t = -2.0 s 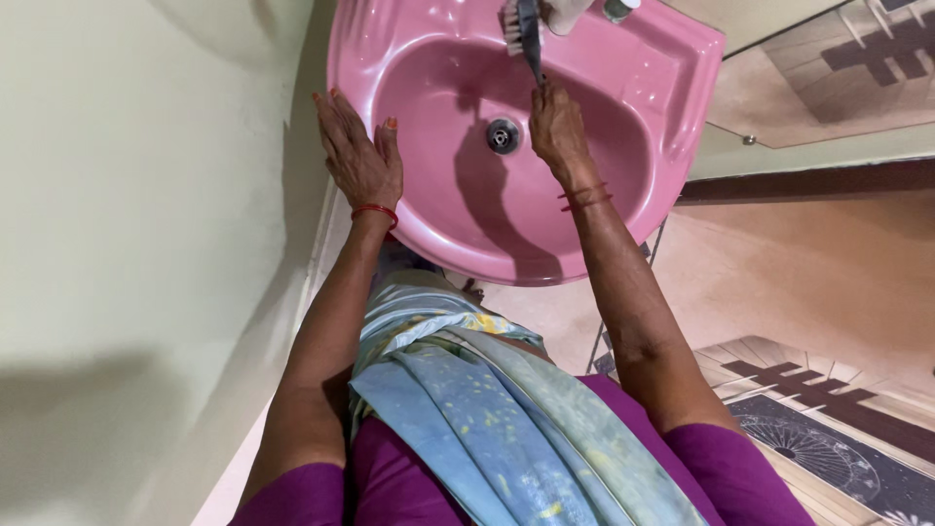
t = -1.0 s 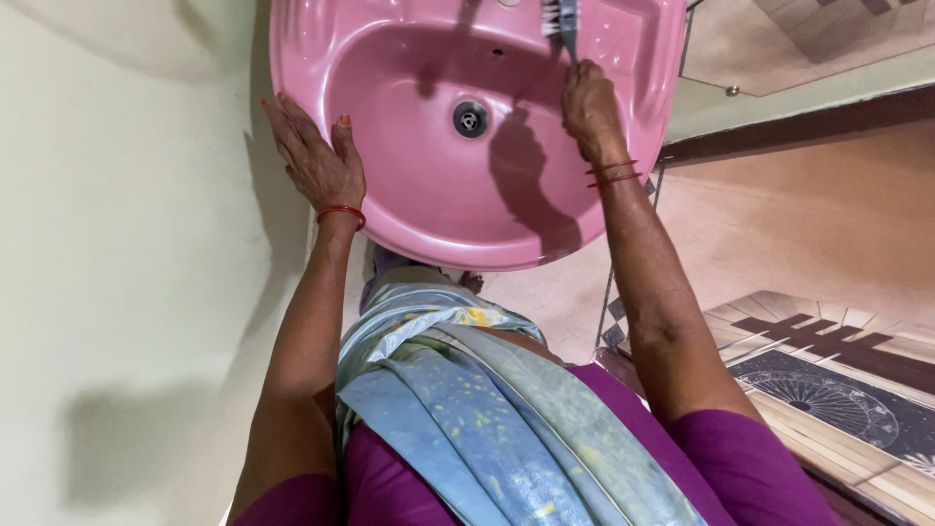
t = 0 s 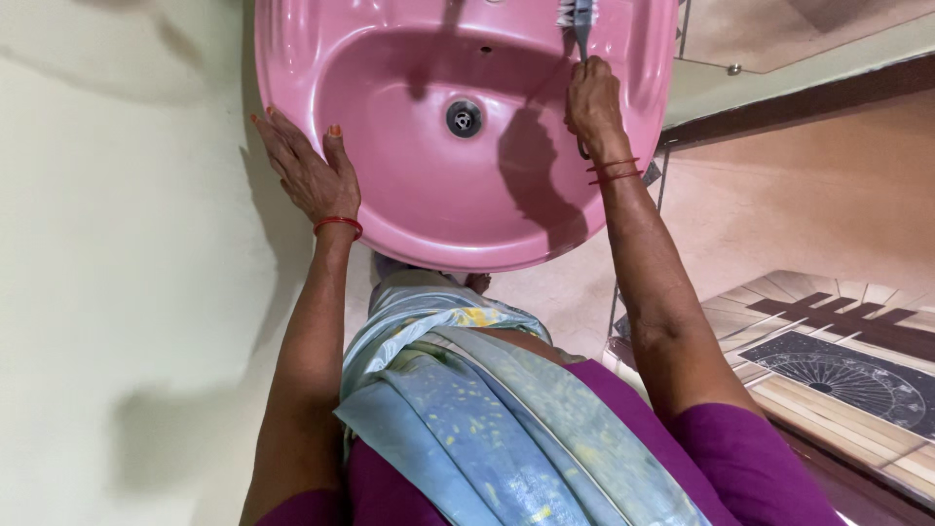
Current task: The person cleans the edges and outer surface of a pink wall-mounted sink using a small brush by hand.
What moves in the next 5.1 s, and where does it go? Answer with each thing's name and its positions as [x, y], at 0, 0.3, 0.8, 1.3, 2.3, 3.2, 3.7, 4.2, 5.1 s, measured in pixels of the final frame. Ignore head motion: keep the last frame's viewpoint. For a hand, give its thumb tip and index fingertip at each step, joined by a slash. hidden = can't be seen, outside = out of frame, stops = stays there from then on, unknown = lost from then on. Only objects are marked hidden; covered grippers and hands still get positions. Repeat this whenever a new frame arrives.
grey scrub brush with white bristles: [581, 47] [632, 50] [629, 51] [595, 53] [586, 92] [629, 36] [623, 42] [666, 58] outside
right hand: [587, 63]/[579, 80] [625, 65]/[618, 78] [634, 60]/[621, 75] [598, 76]/[593, 92] [584, 111]/[586, 119] [627, 49]/[619, 68] [624, 51]/[611, 71] [659, 72]/[645, 87] [551, 11]/[549, 28]

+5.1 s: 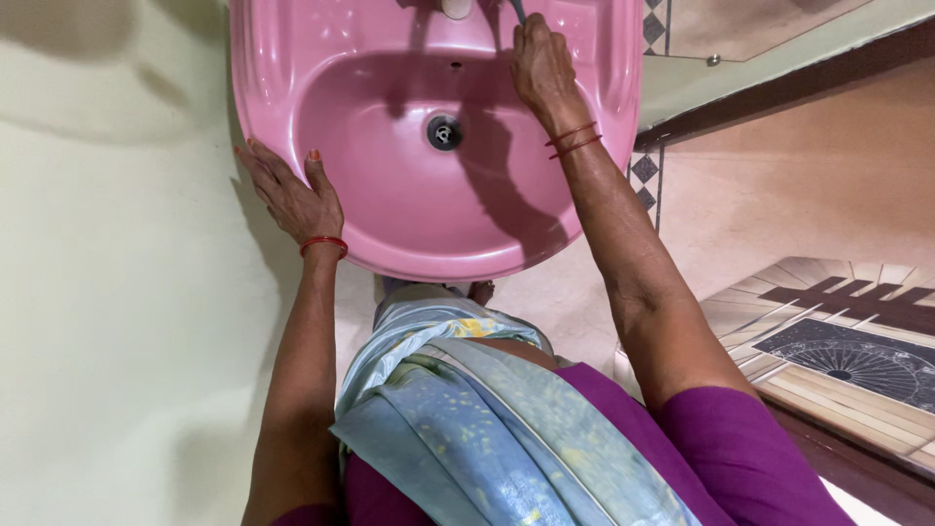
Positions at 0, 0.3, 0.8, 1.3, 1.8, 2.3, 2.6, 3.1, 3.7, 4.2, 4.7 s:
grey scrub brush with white bristles: [519, 10] [629, 36] [640, 46] [635, 101] [643, 89] [643, 43] [636, 123] [649, 35] [629, 145] [667, 74] [667, 70]
right hand: [523, 27]/[523, 42] [636, 53]/[628, 71] [641, 58]/[628, 82] [645, 121]/[629, 144] [656, 110]/[640, 130] [651, 57]/[633, 80] [643, 148]/[626, 163] [654, 31]/[638, 62] [632, 166]/[617, 182] [676, 95]/[659, 115] [670, 88]/[660, 115]

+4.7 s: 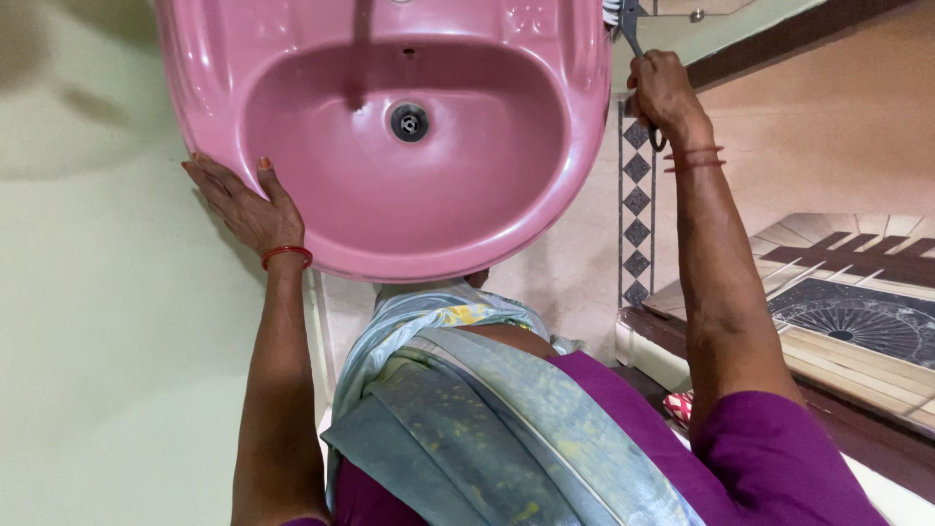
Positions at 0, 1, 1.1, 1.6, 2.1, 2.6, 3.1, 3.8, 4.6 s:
grey scrub brush with white bristles: [633, 41] [615, 136] [609, 160] [563, 36] [511, 69] [466, 67] [436, 78] [372, 34] [363, 10]
right hand: [637, 61]/[629, 90] [622, 159]/[619, 180] [615, 182]/[616, 196] [564, 49]/[564, 63] [516, 86]/[522, 104] [474, 93]/[485, 100] [441, 104]/[453, 121] [383, 57]/[401, 68] [370, 38]/[380, 39]

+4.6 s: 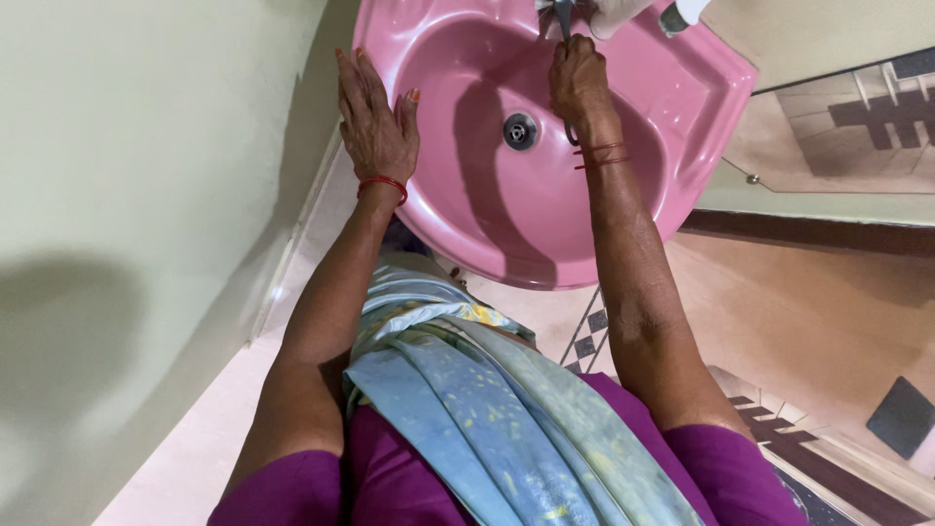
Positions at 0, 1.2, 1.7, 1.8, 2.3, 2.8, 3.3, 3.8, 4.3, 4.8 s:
grey scrub brush with white bristles: [565, 28] outside [493, 15] outside [463, 56] [502, 11] [465, 65] [451, 73] [473, 32] [492, 23]
right hand: [557, 51]/[560, 57] [528, 21]/[541, 12] [506, 61]/[507, 48] [511, 21]/[515, 18] [463, 79]/[470, 103] [511, 59]/[514, 48] [473, 102]/[479, 114] [462, 111]/[467, 127] [475, 53]/[484, 67] [503, 47]/[502, 63]

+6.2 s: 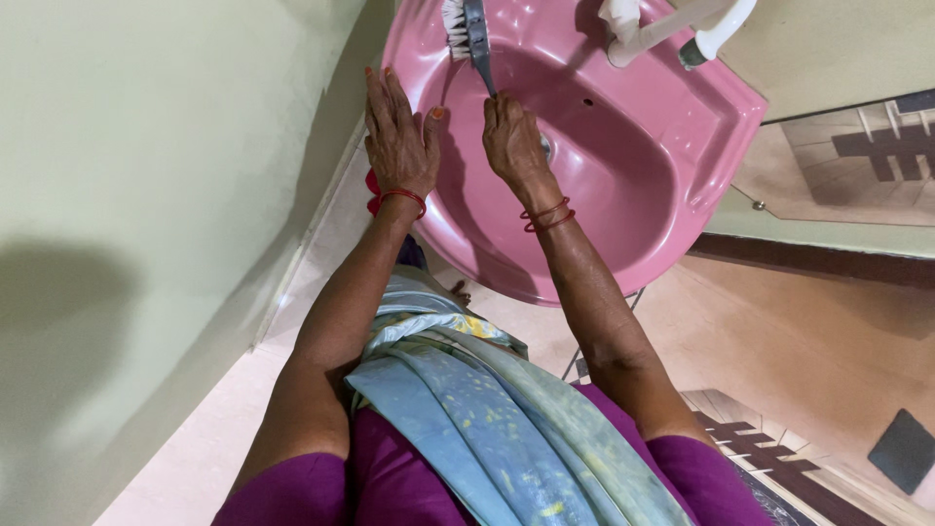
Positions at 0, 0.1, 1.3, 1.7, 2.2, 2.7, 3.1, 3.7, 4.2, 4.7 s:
grey scrub brush with white bristles: [485, 73] [477, 95] [443, 120] [451, 46] outside outside outside outside outside [374, 51]
left hand: [437, 108]/[387, 71] [435, 112]/[388, 74] [439, 176]/[428, 134] [435, 80]/[441, 39] outside outside [408, 14]/outside outside outside [347, 81]/[363, 51]
right hand: [488, 104]/[493, 116] [479, 121]/[482, 139] [507, 226]/[522, 203] [521, 244]/[535, 228] [524, 244]/[533, 232] [517, 244]/[529, 234] [522, 241]/[530, 232] [513, 240]/[521, 234] stops

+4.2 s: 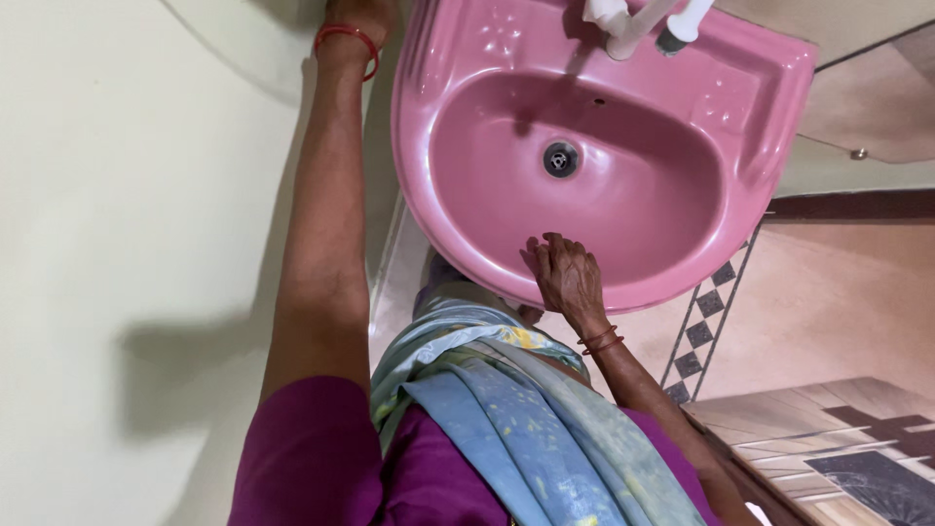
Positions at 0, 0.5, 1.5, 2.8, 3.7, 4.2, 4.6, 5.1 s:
grey scrub brush with white bristles: [378, 60] [370, 123] [386, 119] [407, 246] [459, 166] [447, 134] [465, 96] [605, 119]
left hand: outside/[381, 9] [353, 155]/[361, 126] [376, 147]/[375, 124] [400, 279]/[394, 243] [399, 211]/[370, 183] [403, 177]/[364, 162] stops
right hand: [538, 256]/[543, 251] [533, 252]/[539, 249] [526, 254]/[534, 252] [519, 261]/[525, 245] [478, 183]/[481, 200] [465, 156]/[471, 163] [480, 123]/[484, 127] [612, 136]/[605, 155]

